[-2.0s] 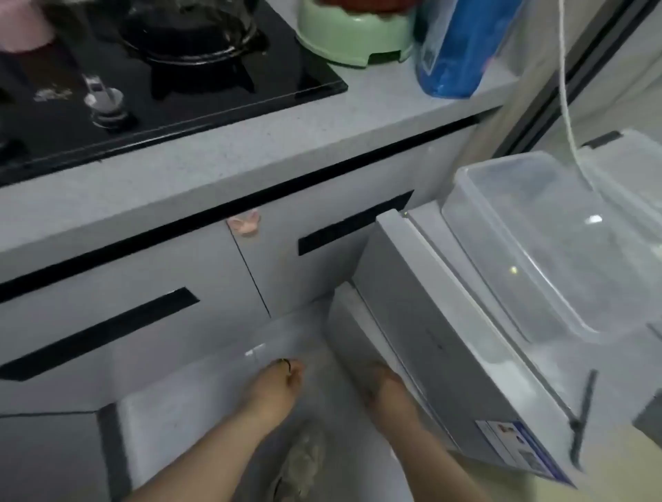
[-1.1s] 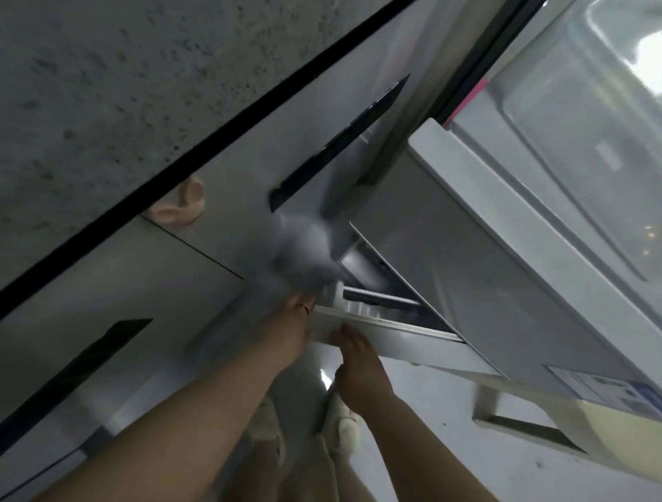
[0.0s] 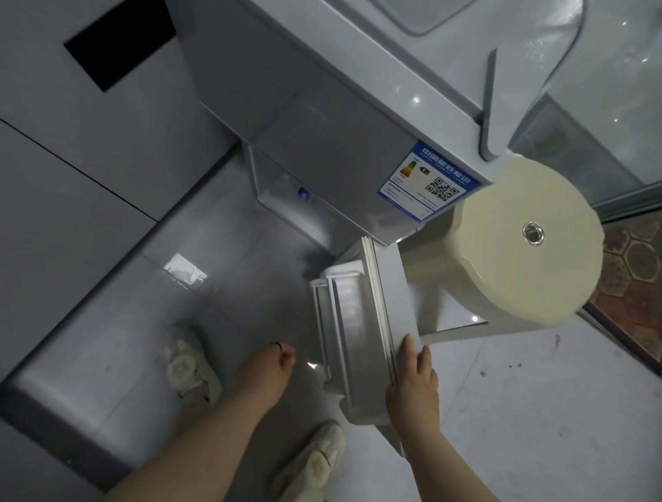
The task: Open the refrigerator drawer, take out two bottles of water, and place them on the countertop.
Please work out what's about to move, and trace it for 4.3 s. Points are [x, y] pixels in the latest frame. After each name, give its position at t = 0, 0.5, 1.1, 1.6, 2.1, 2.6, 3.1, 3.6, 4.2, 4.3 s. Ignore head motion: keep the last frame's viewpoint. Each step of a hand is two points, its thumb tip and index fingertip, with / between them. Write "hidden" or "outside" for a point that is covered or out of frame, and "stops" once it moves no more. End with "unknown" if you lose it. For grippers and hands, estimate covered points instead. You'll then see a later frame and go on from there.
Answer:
lower refrigerator door: [374, 331] [304, 249] stops
blue-label water bottle: [305, 194] [305, 194] [305, 194] [304, 193] [290, 206] [215, 201] [204, 202] [193, 202] [176, 199] [169, 201]
blue-label water bottle: hidden hidden [318, 154] [318, 154] [318, 154] [318, 154] [318, 154] [300, 157] [227, 196] [216, 201]
left hand: [289, 350]/[291, 347] [184, 254]/[192, 252] [249, 193]/[255, 188] [220, 219]/[219, 215] [225, 217]/[225, 213] [215, 228]/[230, 207] unknown
right hand: [399, 382]/[410, 332] [270, 315]/[288, 285] [286, 211]/[298, 201] [305, 207]/[319, 182] [287, 217]/[300, 207] [214, 230]/[217, 195] [299, 181]/[320, 154] [288, 177]/[290, 158] [220, 188]/[221, 182] [211, 196]/[213, 186]

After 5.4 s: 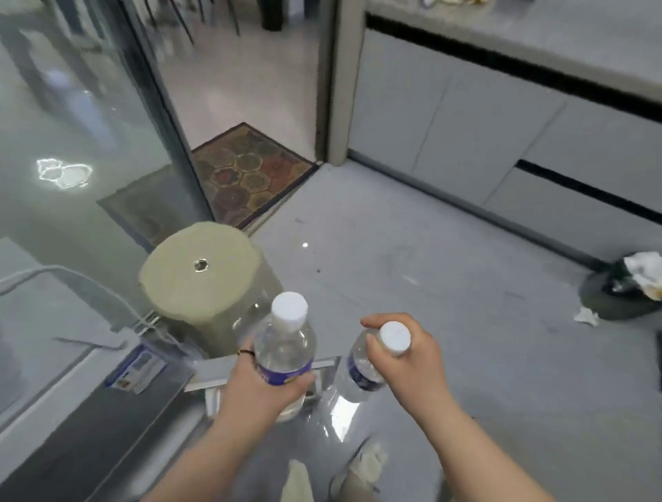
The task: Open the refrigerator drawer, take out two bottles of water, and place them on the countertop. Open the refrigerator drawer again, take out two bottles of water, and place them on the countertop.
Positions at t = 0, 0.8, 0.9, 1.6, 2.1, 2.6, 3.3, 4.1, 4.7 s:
blue-label water bottle: [284, 357] outside outside outside outside outside outside hidden hidden
blue-label water bottle: [370, 364] outside outside outside outside outside outside outside hidden
left hand: [321, 380]/[287, 333] outside outside outside outside outside outside outside outside
right hand: [361, 335]/[363, 328] outside outside outside outside outside outside outside outside

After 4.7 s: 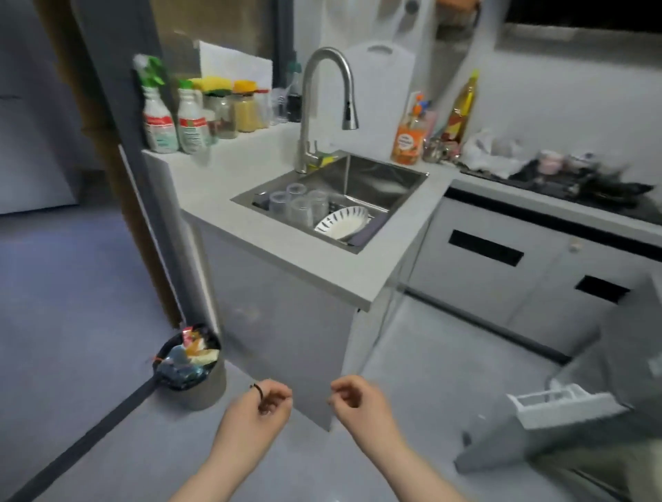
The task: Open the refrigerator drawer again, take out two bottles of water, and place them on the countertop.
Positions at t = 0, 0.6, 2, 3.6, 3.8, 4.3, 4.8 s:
blue-label water bottle: hidden hidden [607, 382] [568, 374] [566, 371] [557, 360] [552, 356]
blue-label water bottle: hidden hidden [613, 397] [613, 397] [628, 407] [618, 406] [609, 404]
left hand: [287, 403]/[292, 401] [484, 336]/[494, 331] [555, 340]/[555, 338] [571, 373]/[572, 372] [566, 371]/[570, 368] [556, 360]/[561, 362] [550, 358]/[558, 360]
right hand: [331, 398]/[329, 393] [541, 383]/[543, 371] [574, 372]/[578, 373] [573, 366]/[584, 376] [617, 399]/[634, 412] unknown

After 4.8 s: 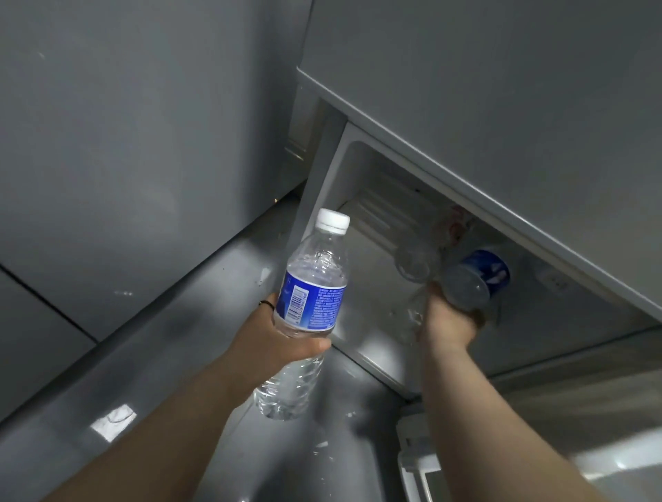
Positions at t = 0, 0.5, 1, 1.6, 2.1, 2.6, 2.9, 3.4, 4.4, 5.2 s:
blue-label water bottle: [305, 316] [257, 296] hidden hidden hidden hidden hidden hidden hidden hidden
blue-label water bottle: [465, 288] [374, 313] hidden hidden hidden hidden hidden hidden hidden hidden
left hand: [332, 348]/[322, 306] [287, 335]/[276, 292] unknown
right hand: [440, 280]/[453, 287] [328, 338]/[363, 316] unknown

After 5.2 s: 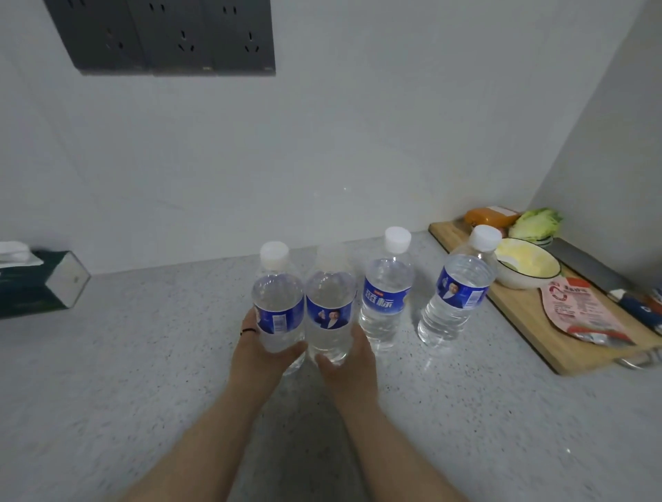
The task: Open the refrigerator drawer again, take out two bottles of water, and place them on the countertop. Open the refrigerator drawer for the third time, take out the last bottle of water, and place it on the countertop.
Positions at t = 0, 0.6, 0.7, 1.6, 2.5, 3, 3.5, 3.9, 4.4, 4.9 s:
blue-label water bottle: [279, 311] [260, 361] [260, 361] hidden hidden hidden hidden hidden hidden hidden
blue-label water bottle: [330, 308] [319, 366] [319, 366] hidden hidden hidden hidden hidden hidden hidden
left hand: [303, 337]/[284, 313] outside outside unknown
right hand: [308, 347]/[338, 316] outside outside unknown

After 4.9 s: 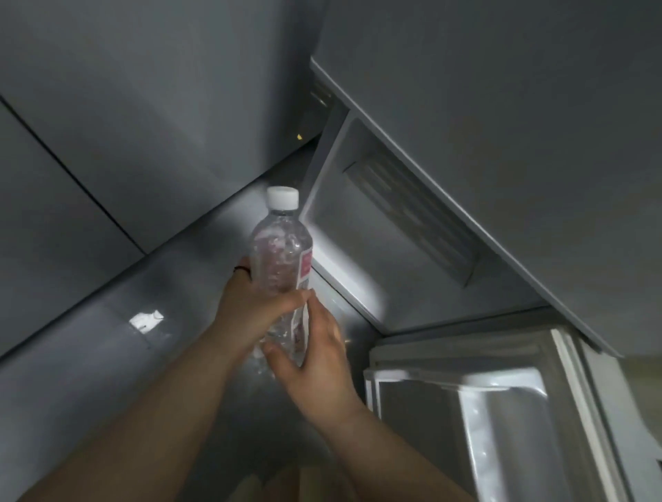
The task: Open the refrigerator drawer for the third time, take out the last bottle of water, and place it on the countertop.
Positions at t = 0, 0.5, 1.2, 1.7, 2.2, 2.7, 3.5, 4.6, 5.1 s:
lower refrigerator door: [502, 414] [502, 414] outside [428, 379] [373, 209] [394, 4] hidden hidden hidden
pink-label water bottle: [281, 274] [348, 401] outside hidden [34, 217] hidden hidden hidden hidden
left hand: [308, 292]/[292, 270] outside/[366, 308] unknown
right hand: [261, 342]/[301, 281] outside/[653, 455] outside [396, 433]/outside [429, 243]/[413, 211] [400, 59]/[361, 80] unknown

